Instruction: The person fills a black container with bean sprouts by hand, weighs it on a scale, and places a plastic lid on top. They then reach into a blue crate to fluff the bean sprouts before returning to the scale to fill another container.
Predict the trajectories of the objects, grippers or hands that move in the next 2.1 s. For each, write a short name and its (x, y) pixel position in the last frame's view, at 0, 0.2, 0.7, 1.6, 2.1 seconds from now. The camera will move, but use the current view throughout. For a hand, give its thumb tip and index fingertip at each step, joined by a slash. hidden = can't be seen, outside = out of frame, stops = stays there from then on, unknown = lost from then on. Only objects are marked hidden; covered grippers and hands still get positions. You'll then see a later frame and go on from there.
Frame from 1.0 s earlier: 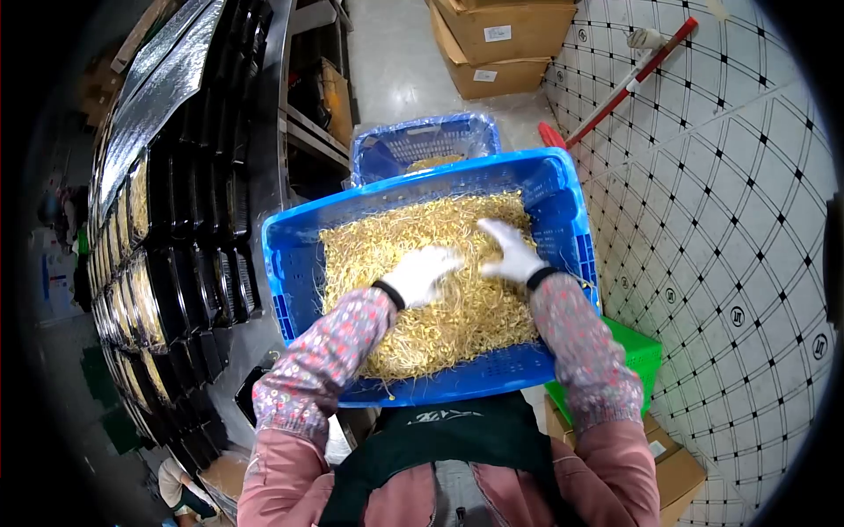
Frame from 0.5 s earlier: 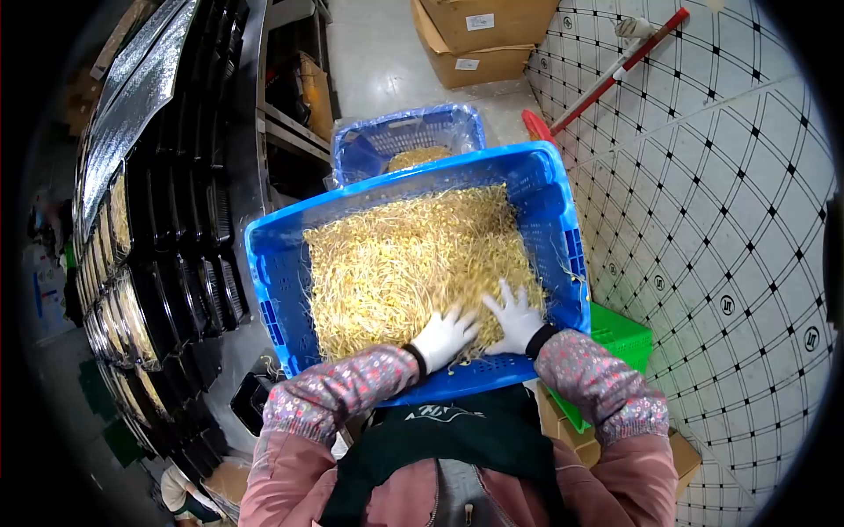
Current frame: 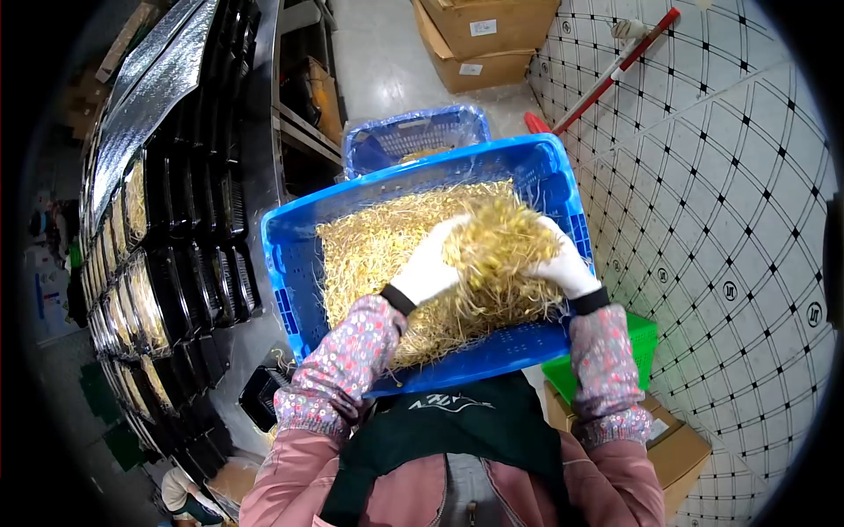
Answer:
bunch of bean sprouts: (498, 242) (485, 243) (469, 245) hidden hidden
left hand: (468, 265)/(466, 227) (449, 262)/(444, 219) (400, 247)/(381, 219) (356, 322)/(353, 319) (388, 291)/(371, 285)
right hand: (525, 266)/(525, 223) (514, 263)/(518, 216) (494, 256)/(493, 233) (381, 345)/(372, 305) (387, 330)/(408, 275)

